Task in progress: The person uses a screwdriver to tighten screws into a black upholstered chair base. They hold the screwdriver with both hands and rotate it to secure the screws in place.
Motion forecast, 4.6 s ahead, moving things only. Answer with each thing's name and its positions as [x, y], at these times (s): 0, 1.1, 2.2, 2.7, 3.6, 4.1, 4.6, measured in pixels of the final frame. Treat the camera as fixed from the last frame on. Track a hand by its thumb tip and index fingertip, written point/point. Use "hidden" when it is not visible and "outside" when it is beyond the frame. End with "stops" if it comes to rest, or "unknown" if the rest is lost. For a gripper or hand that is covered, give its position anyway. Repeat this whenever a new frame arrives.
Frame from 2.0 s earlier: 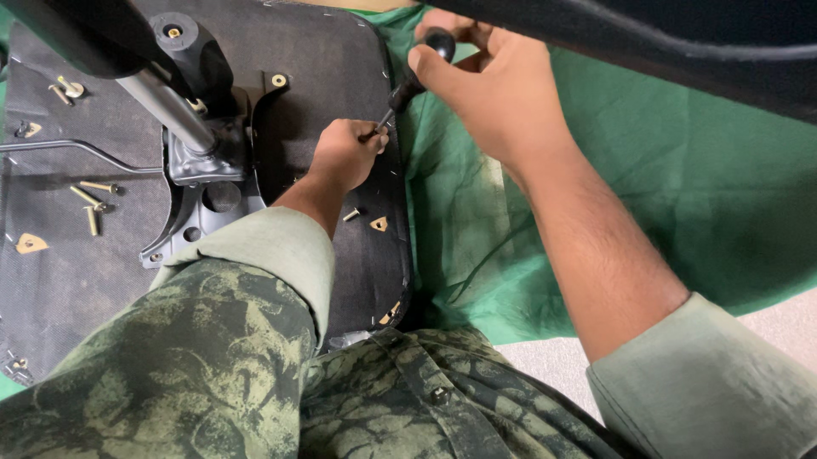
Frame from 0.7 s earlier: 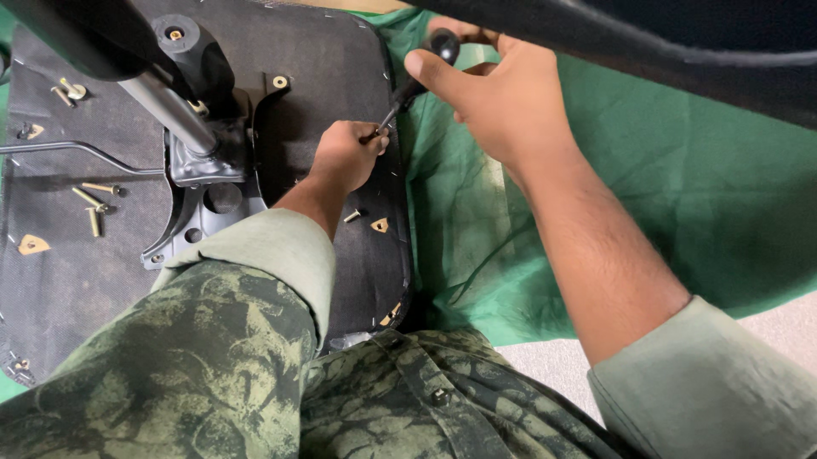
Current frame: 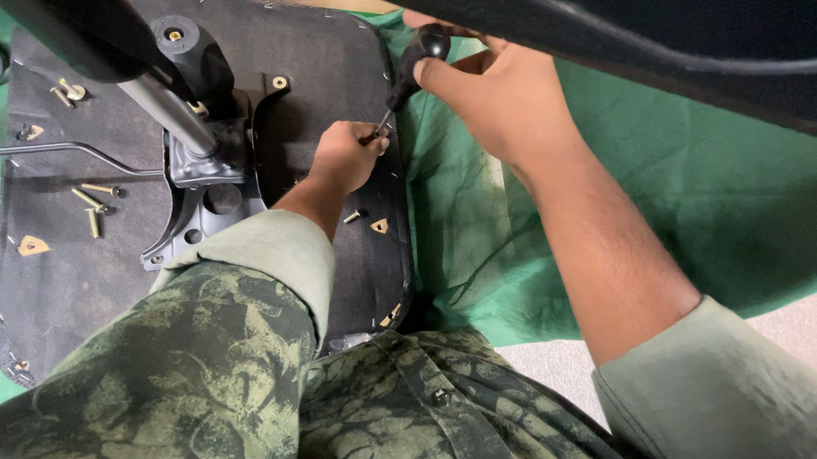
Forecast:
right hand: [420, 75]/[420, 23] [420, 71]/[418, 38] [419, 71]/[418, 36] [412, 65]/[420, 27] [423, 73]/[427, 26] [417, 57]/[431, 44] [420, 54]/[428, 35]

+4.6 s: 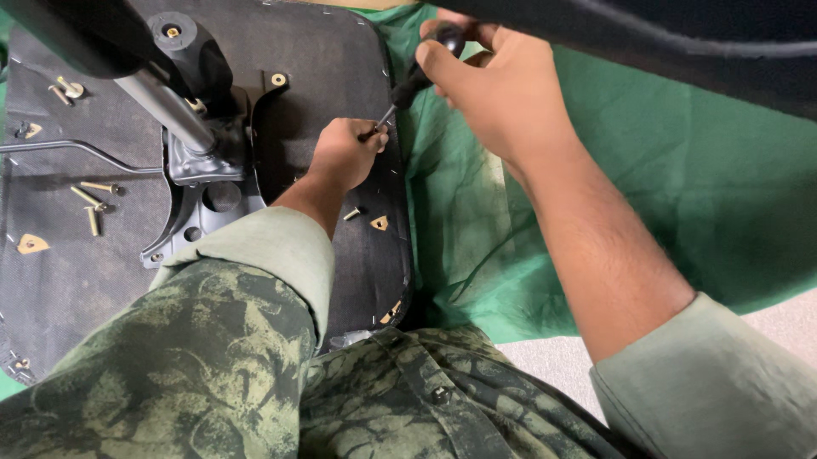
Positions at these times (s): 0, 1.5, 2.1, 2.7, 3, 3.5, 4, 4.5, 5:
right hand: [419, 49]/[427, 30] [412, 47]/[422, 26] [421, 64]/[432, 29] [427, 74]/[425, 38] [411, 51]/[433, 22] [421, 56]/[446, 30] [418, 61]/[440, 50] [412, 61]/[434, 23] [426, 62]/[433, 44]

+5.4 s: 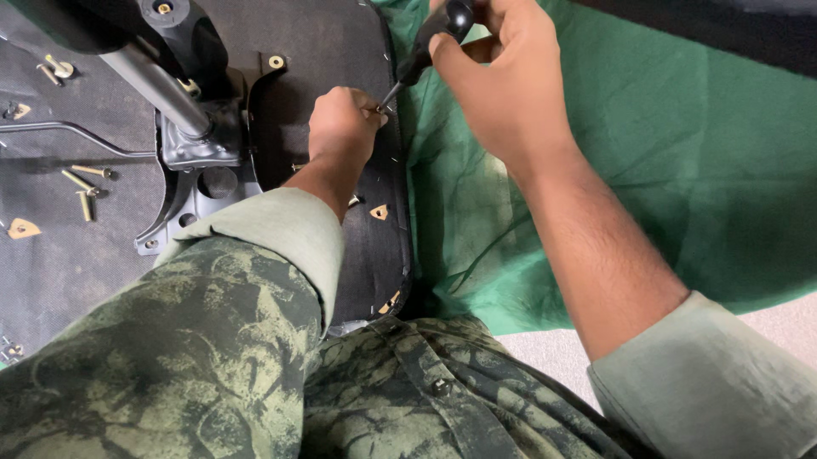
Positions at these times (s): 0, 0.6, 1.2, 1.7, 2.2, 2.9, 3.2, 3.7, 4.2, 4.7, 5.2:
right hand: [439, 44]/[445, 24] [436, 40]/[433, 11] [423, 35]/[442, 11] [425, 27]/outside [433, 43]/[437, 19] [420, 34]/[431, 21] [434, 25]/[435, 1] [433, 31]/[439, 6] [420, 29]/[433, 23] [421, 44]/[439, 29] [419, 40]/[435, 20]

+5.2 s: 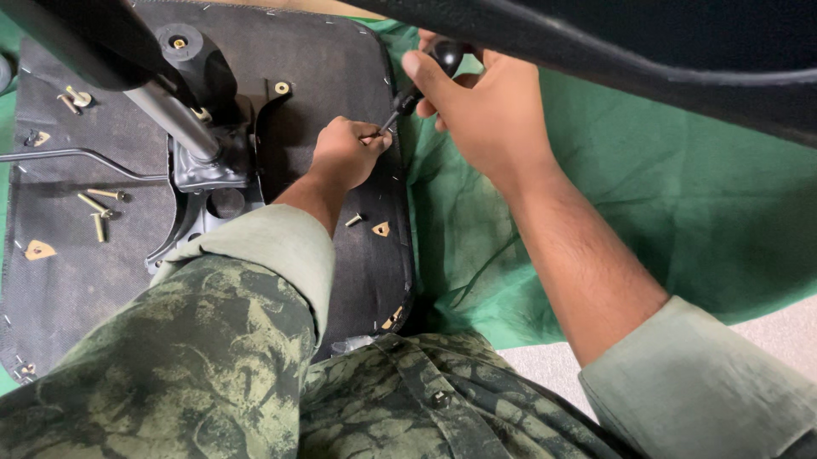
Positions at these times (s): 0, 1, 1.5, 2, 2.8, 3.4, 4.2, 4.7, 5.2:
right hand: [412, 66]/[426, 47] [407, 75]/[409, 26] [418, 77]/[404, 37] [421, 55]/[420, 40] [412, 54]/[417, 28] [417, 63]/[427, 50] [407, 62]/[422, 33] [416, 56]/[412, 37] [409, 57]/[421, 40]

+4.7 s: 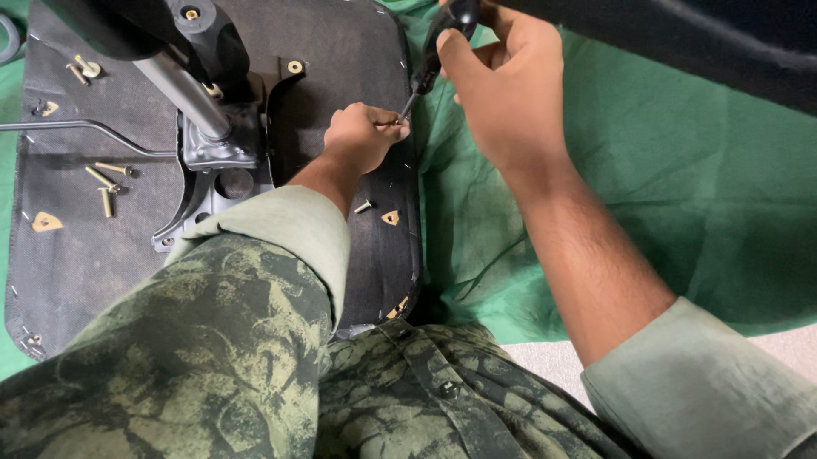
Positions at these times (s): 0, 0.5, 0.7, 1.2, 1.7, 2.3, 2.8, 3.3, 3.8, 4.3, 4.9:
right hand: [439, 35]/[436, 15] [433, 37]/[446, 19] [440, 38]/[448, 23] [439, 38]/[438, 25] [430, 27]/[439, 17] [436, 38]/[443, 15] [441, 45]/[443, 31] [434, 33]/[443, 12] [439, 20]/[446, 5] [439, 30]/[451, 9] [433, 25]/[438, 6]

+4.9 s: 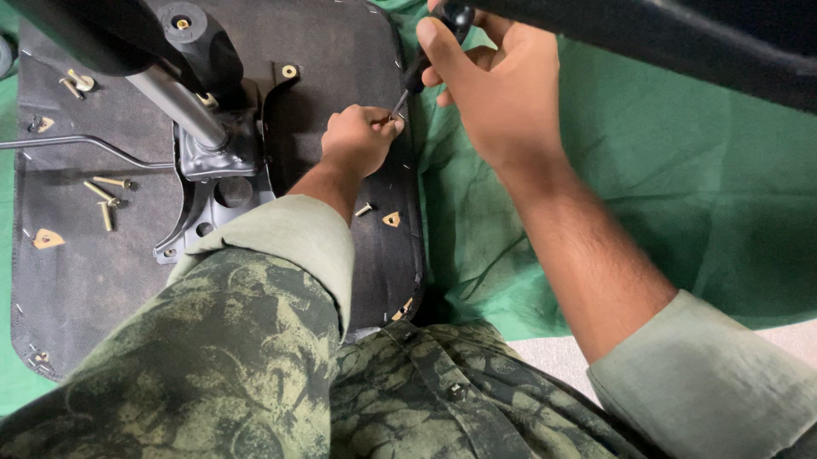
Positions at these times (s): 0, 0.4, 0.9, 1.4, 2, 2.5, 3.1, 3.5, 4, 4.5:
right hand: [428, 30]/[432, 9] [435, 34]/[434, 21] [420, 38]/[430, 20] [432, 35]/[437, 17] [430, 21]/[435, 26] [430, 29]/[440, 30] [442, 32]/[444, 15] [430, 31]/[440, 17] [437, 31]/[451, 18] [437, 28]/[449, 8]

